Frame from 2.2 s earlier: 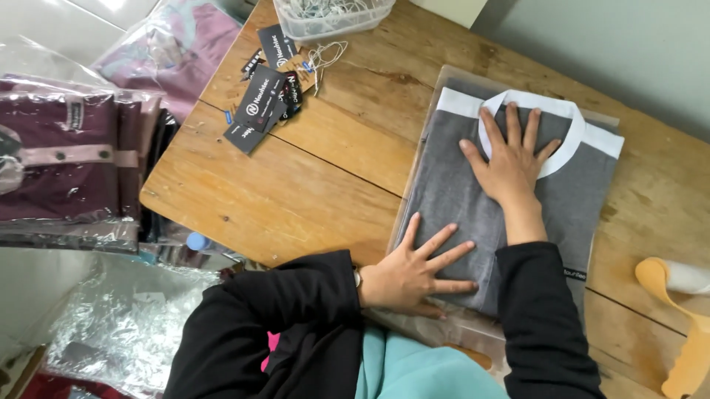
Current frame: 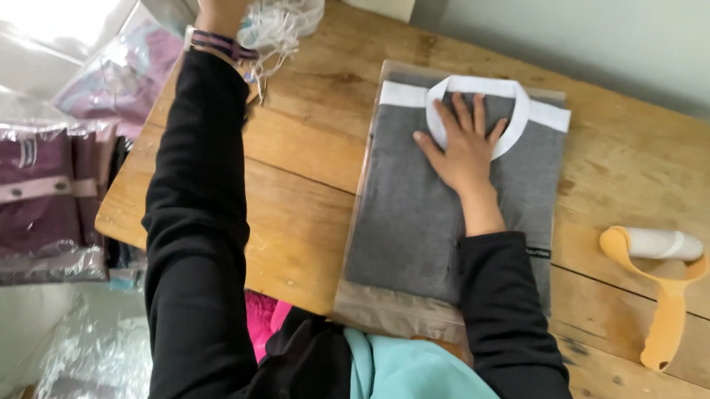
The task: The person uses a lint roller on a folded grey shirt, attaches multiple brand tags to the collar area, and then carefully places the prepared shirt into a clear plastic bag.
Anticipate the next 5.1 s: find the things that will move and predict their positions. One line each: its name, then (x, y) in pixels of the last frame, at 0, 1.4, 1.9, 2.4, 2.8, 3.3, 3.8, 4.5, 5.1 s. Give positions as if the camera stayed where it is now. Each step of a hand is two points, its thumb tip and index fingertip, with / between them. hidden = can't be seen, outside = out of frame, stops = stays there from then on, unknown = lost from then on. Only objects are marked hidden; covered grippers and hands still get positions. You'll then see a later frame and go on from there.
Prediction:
black Nauhtec hang tag: (202, 115) (202, 115) (205, 112) (206, 108) (211, 118) (168, 89) (395, 189) (418, 231) (418, 231)
thin black tag string: hidden (447, 119) (435, 132) (431, 134) (431, 141) (437, 138) (432, 164) (464, 151) (494, 139)
left hand: (354, 31)/(389, 24) (417, 124)/(412, 119) (221, 83)/(211, 71) (216, 105)/(200, 82) (205, 99)/(193, 73) (146, 74)/(131, 55) (398, 159)/(409, 156) (471, 132)/(483, 108) (471, 132)/(488, 106)
right hand: (417, 136)/(435, 104) (485, 118)/(480, 114) (438, 130)/(443, 113) (430, 137)/(430, 137) (430, 144)/(430, 141) (435, 137)/(434, 137) (431, 167)/(429, 161) (511, 128)/(511, 118) (512, 141)/(503, 133)

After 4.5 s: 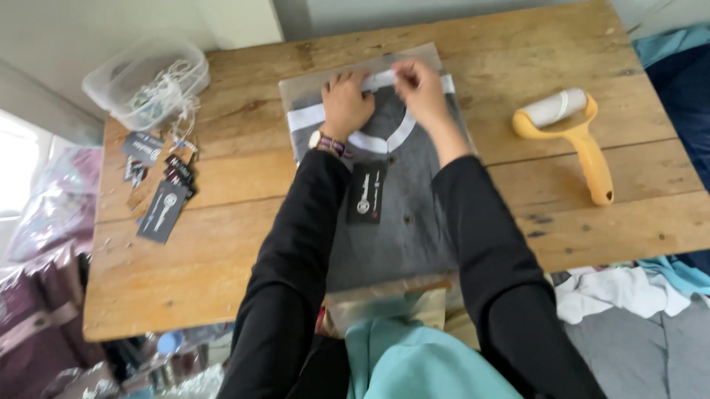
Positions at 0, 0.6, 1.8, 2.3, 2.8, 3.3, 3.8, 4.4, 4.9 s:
thin black tag string: (368, 112) (384, 92) (381, 91) (380, 89) (379, 89) (378, 89) (380, 96) (382, 95) (384, 89)
right hand: (396, 77)/(391, 70) (399, 85)/(388, 82) (379, 89)/(382, 85) (379, 93)/(381, 85) (379, 91)/(381, 86) (378, 88)/(382, 86) (376, 87)/(381, 87) (386, 99)/(381, 89) (387, 89)/(386, 88)

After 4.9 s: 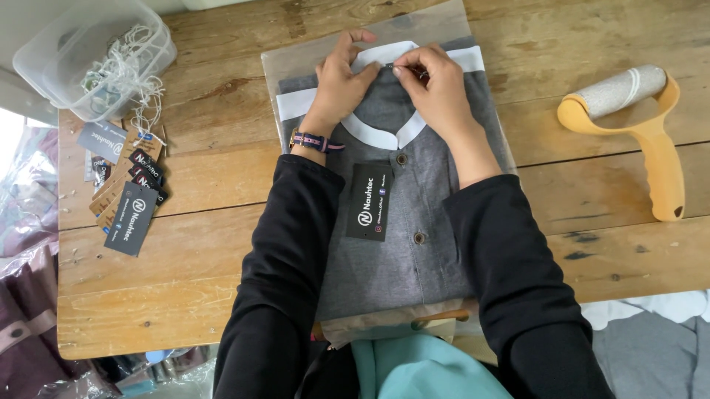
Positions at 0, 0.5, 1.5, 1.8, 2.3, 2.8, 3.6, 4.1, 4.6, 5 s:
thin black tag string: (395, 68) (391, 68) (406, 54) (399, 66) (392, 68) (387, 71) (411, 76) stops
small thin wooden pick: hidden hidden hidden hidden hidden hidden hidden (168, 134) (183, 136) (285, 106)
left hand: (375, 65)/(373, 42) (376, 68)/(373, 40) (379, 67)/(373, 42) (380, 67)/(374, 42) (380, 68)/(374, 43) (383, 69)/(376, 43) (396, 65)/(387, 37) (408, 61)/(403, 44) (404, 57)/(397, 39) (404, 52)/(414, 46)
right hand: (398, 68)/(397, 67) (400, 65)/(389, 60) (408, 57)/(410, 31) (403, 66)/(399, 64) (395, 69)/(394, 66) (391, 68)/(390, 65) (396, 30)/(392, 23) (186, 128)/(176, 125) (195, 126)/(196, 114) (304, 64)/(295, 56)

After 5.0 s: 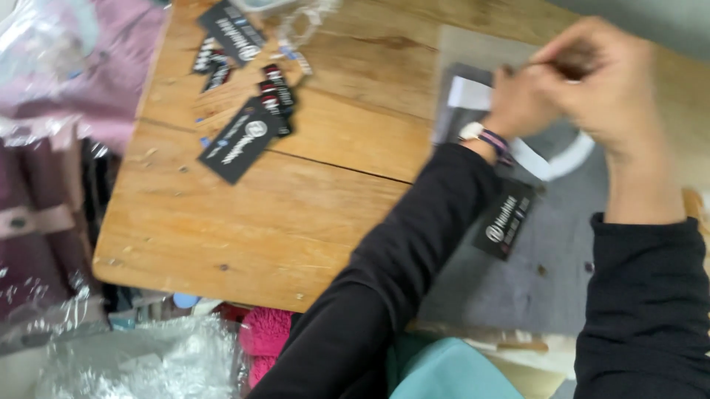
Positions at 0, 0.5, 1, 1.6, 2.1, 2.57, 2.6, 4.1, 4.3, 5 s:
thin black tag string: (588, 121) (588, 121) (581, 100) (579, 98) (577, 99) (577, 103) (577, 103) (575, 104) (578, 105) (571, 101)
small thin wooden pick: (450, 92) (622, 118) (599, 102) (591, 100) (588, 101) (590, 105) (589, 105) (590, 107) (594, 107) (588, 104)
left hand: (560, 89)/(560, 87) (545, 101)/(550, 79) (561, 90)/(570, 70) (562, 90)/(570, 73) (565, 93)/(575, 73) (563, 93)/(570, 74) (563, 93)/(569, 74) (560, 93)/(564, 77) (567, 94)/(566, 86) (559, 104)/(569, 92)
right hand: (536, 69)/(543, 60) (596, 115)/(609, 114) (585, 100)/(587, 92) (585, 99)/(588, 97) (583, 100)/(583, 97) (584, 105)/(584, 104) stops

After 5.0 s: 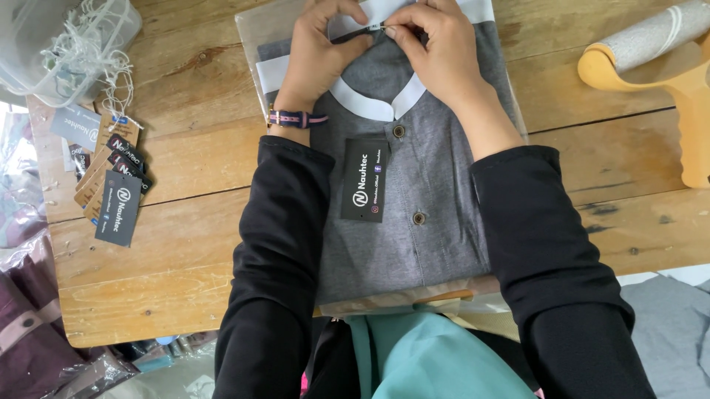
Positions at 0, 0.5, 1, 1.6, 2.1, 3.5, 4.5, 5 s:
black Nauhtec hang tag: (364, 181) (364, 181) (364, 181) (351, 184) (331, 184) (399, 72) (381, 80) (383, 78)
thin black tag string: (379, 29) (384, 21) (376, 24) (378, 25) (381, 27) (402, 21) (394, 28) (393, 30)
small thin wooden pick: (387, 27) hidden hidden hidden hidden hidden hidden (399, 37)
left hand: (370, 38)/(362, 24) (363, 24)/(363, 20) (337, 46)/(336, 17) (359, 195)/(362, 169) (314, 217)/(325, 189) (385, 63)/(374, 36) (384, 45)/(373, 19) (383, 41)/(379, 28)
right hand: (390, 27)/(388, 28) (418, 7)/(415, 12) (448, 14)/(421, 9) (403, 44)/(403, 44) (404, 42)/(405, 43) (402, 29)/(406, 30) (418, 21)/(400, 10) (411, 30)/(406, 31)

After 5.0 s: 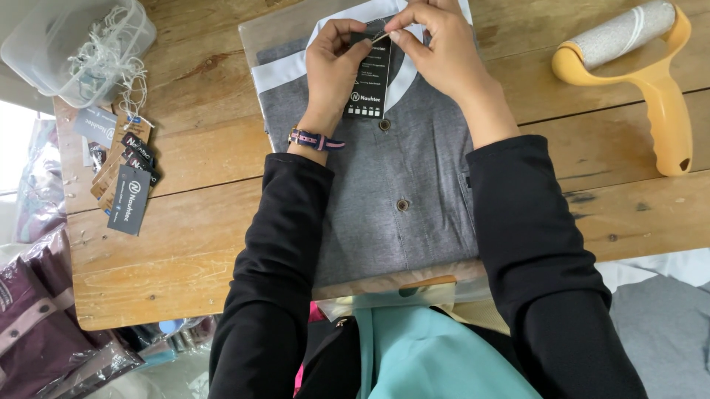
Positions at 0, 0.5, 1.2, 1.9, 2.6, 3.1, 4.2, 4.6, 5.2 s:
black Nauhtec hang tag: (371, 76) (371, 75) (369, 76) (370, 77) (371, 77) (375, 76) (377, 75) (384, 73) (357, 60)
left hand: (369, 42)/(365, 30) (370, 41)/(364, 31) (368, 42)/(363, 34) (368, 42)/(363, 34) (369, 42)/(363, 33) (360, 45)/(366, 33) (357, 45)/(361, 38) (351, 46)/(363, 36) (353, 39)/(350, 30)
right hand: (392, 30)/(387, 31) (394, 30)/(389, 29) (389, 35)/(387, 32) (390, 35)/(387, 35) (392, 36)/(391, 40) (386, 32)/(385, 41) (385, 39)/(380, 40) (397, 21)/(402, 11) (383, 48)/(371, 18)

